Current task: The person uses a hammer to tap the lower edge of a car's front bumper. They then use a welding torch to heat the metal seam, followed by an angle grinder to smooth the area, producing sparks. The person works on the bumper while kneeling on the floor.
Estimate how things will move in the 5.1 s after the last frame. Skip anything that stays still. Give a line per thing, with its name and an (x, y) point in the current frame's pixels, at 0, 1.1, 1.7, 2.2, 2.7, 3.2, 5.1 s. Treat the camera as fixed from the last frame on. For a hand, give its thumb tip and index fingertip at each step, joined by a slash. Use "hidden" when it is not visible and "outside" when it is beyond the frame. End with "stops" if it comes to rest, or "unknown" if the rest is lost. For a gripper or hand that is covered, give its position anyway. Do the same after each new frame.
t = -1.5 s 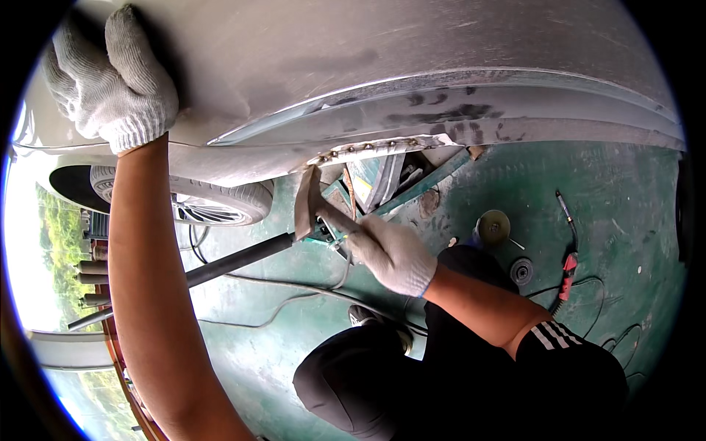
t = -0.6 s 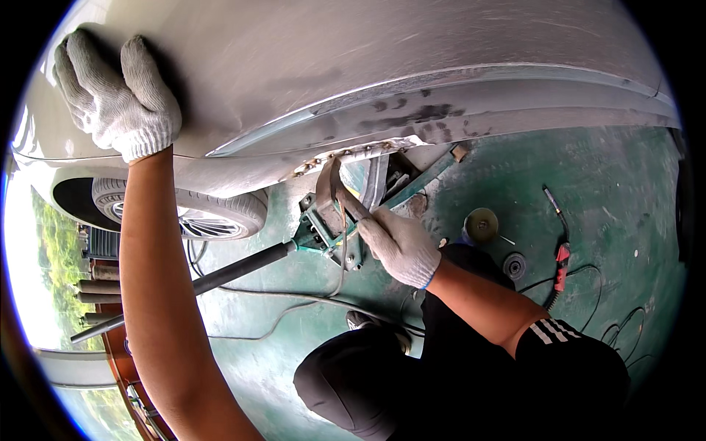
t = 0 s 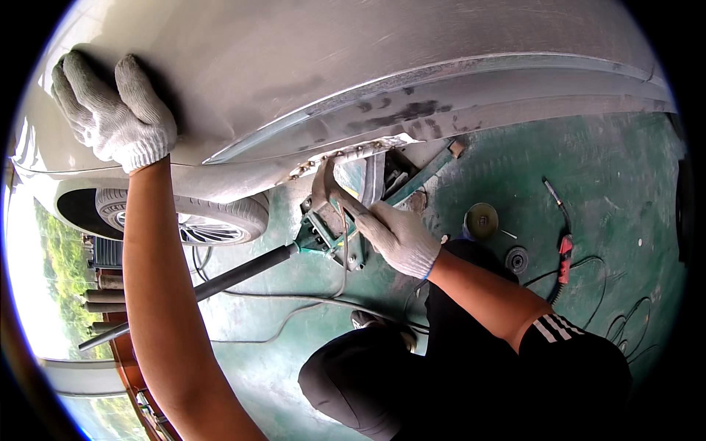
body hammer with wooden handle: (351, 204) (363, 209) (383, 196) (386, 194) (397, 195) (394, 203) (354, 204)
right hand: (360, 220)/(368, 228) (376, 228)/(383, 233) (391, 218)/(397, 228) (395, 212)/(399, 220) (405, 214)/(408, 222) (402, 225)/(407, 231) (362, 219)/(370, 229)

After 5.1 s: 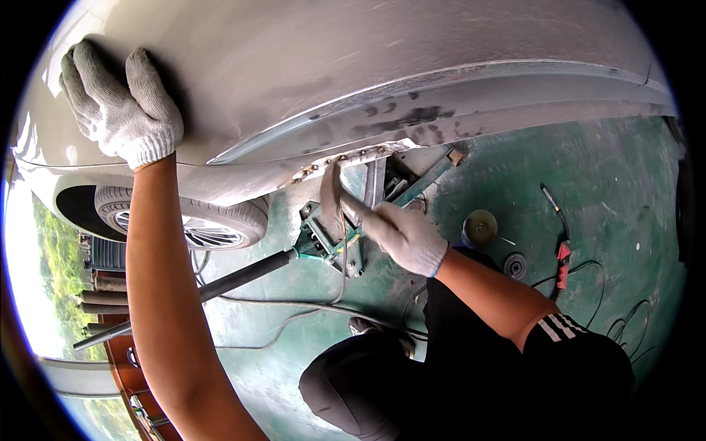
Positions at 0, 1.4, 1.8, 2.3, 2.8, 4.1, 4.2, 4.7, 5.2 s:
body hammer with wooden handle: (357, 207) (385, 202) (411, 189) (429, 192) (425, 175) (382, 175) (378, 187) (392, 191) (414, 186)
left hand: (149, 47)/(87, 40) (140, 48)/(82, 39) (148, 47)/(90, 36) (416, 337)/(395, 299) (454, 352)/(435, 335) (465, 345)/(455, 327) (469, 349)/(453, 327) (466, 354)/(450, 331) (464, 357)/(447, 335)
right hand: (365, 222)/(372, 232) (392, 219)/(397, 227) (417, 207)/(418, 219) (435, 208)/(441, 217) (427, 179)/(428, 195) (382, 193)/(406, 171) (386, 202)/(408, 179) (392, 206)/(414, 181) (417, 200)/(430, 175)

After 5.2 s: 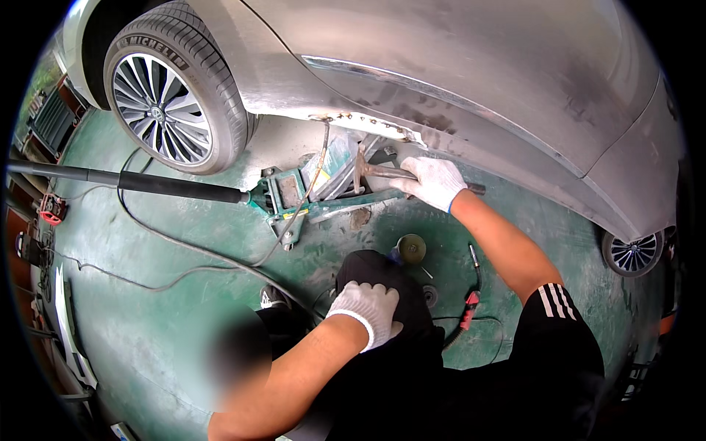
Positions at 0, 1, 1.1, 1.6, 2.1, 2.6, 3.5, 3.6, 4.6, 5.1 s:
body hammer with wooden handle: (397, 174) (377, 171) (385, 161) (408, 173) (405, 172) (408, 167) (389, 227) (414, 250) hidden hidden
welding torch with red handle: (475, 291) (475, 291) (475, 291) (475, 291) (475, 291) (475, 291) (475, 291) (475, 291) (474, 284) (461, 252)
left hand: (396, 325)/(382, 304) (395, 319)/(380, 297) (392, 321)/(377, 299) (392, 330)/(383, 302) (396, 331)/(389, 300) (391, 328)/(379, 300) (391, 324)/(381, 288) (391, 326)/(382, 289) (386, 303)/(372, 277) (393, 280)/(374, 254)
right hand: (397, 183)/(409, 174) (377, 177)/(391, 168) (384, 169)/(396, 162) (408, 186)/(413, 184) (408, 183)/(406, 190) (404, 177)/(397, 192) (390, 235)/(390, 241) (417, 261)/(419, 266) (453, 312)/(453, 313) (461, 297)/(456, 286)

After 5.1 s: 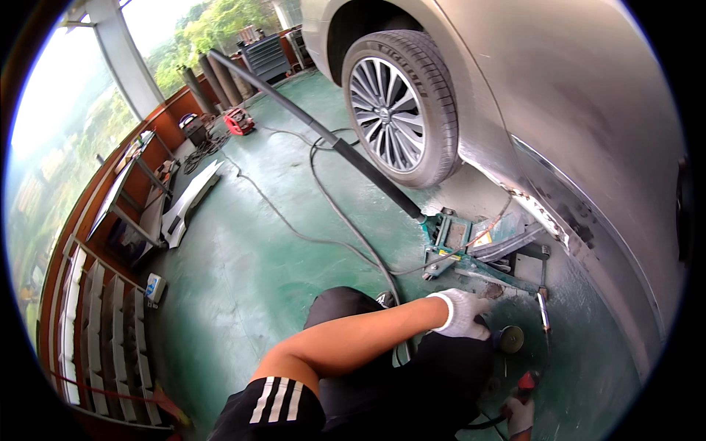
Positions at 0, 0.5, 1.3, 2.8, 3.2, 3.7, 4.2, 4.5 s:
welding torch with red handle: (541, 364) (523, 316) (579, 261) (570, 273) (572, 277) (565, 273) stops
left hand: (483, 336)/(484, 311) (515, 270)/(512, 285) (535, 320)/(528, 310) (430, 440)/outside (410, 433)/(399, 428) (482, 313)/(458, 293) (555, 178)/(523, 136) (549, 188)/(515, 151)
right hand: (511, 401)/(515, 390) (503, 354)/(503, 339) (564, 296)/(566, 300) (553, 312)/(554, 315) (553, 315)/(554, 316) (544, 310)/(548, 318) (540, 307)/(543, 315) (539, 311)/(541, 316)

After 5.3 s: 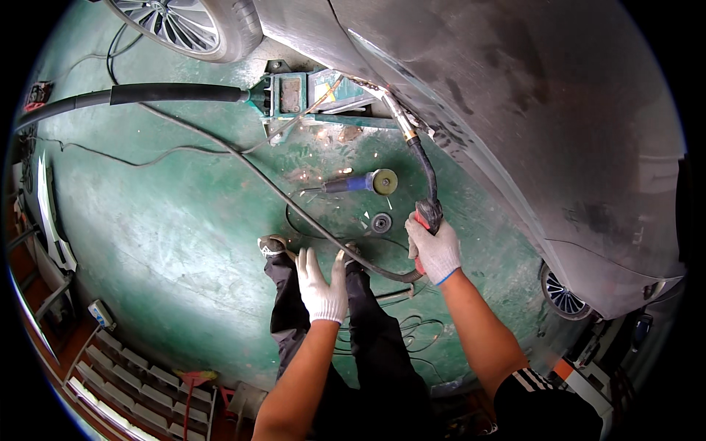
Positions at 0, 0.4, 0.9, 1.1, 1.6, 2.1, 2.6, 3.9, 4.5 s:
welding torch with red handle: (432, 193) (425, 205) (427, 197) (433, 204) (430, 201) (424, 230) (423, 217) (422, 227) (430, 215)
left hand: (338, 264)/(308, 250) (451, 115)/(419, 45) (408, 143)/(359, 98) (363, 251)/(330, 232) (358, 270)/(326, 249) (473, 142)/(460, 64) (420, 169)/(378, 120) (449, 152)/(433, 91) (375, 251)/(343, 227)
right hand: (409, 222)/(411, 223) (400, 221)/(405, 225) (403, 226)/(405, 226) (409, 233)/(410, 228) (404, 228)/(407, 227) (397, 230)/(401, 232) (398, 238)/(400, 240) (397, 235)/(399, 239) (403, 240)/(401, 235)

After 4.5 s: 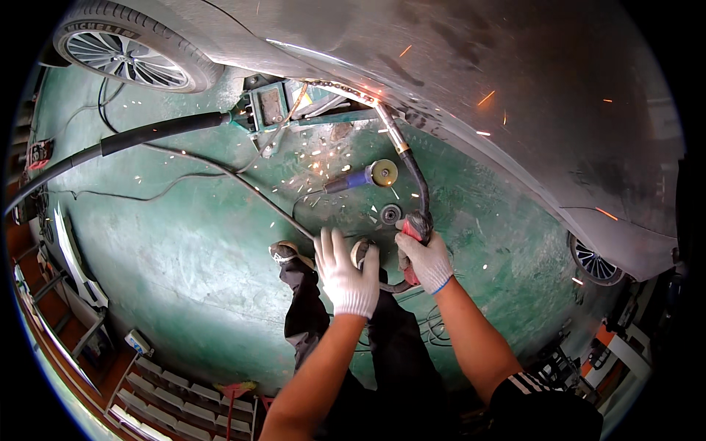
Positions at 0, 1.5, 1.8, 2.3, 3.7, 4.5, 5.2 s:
welding torch with red handle: (425, 203) (424, 204) (425, 202) (424, 217) (426, 208) (435, 227) (432, 203)
left hand: (371, 250)/(334, 230) (379, 244)/(340, 223) (376, 291)/(341, 273) (422, 175)/(394, 119) (358, 260)/(318, 236) (355, 278)/(321, 263) (329, 294)/(302, 281)
right hand: (398, 235)/(397, 229) (401, 235)/(398, 230) (403, 232)/(399, 227) (398, 234)/(398, 238) (404, 234)/(402, 237) (412, 254)/(409, 248) (411, 231)/(409, 230)

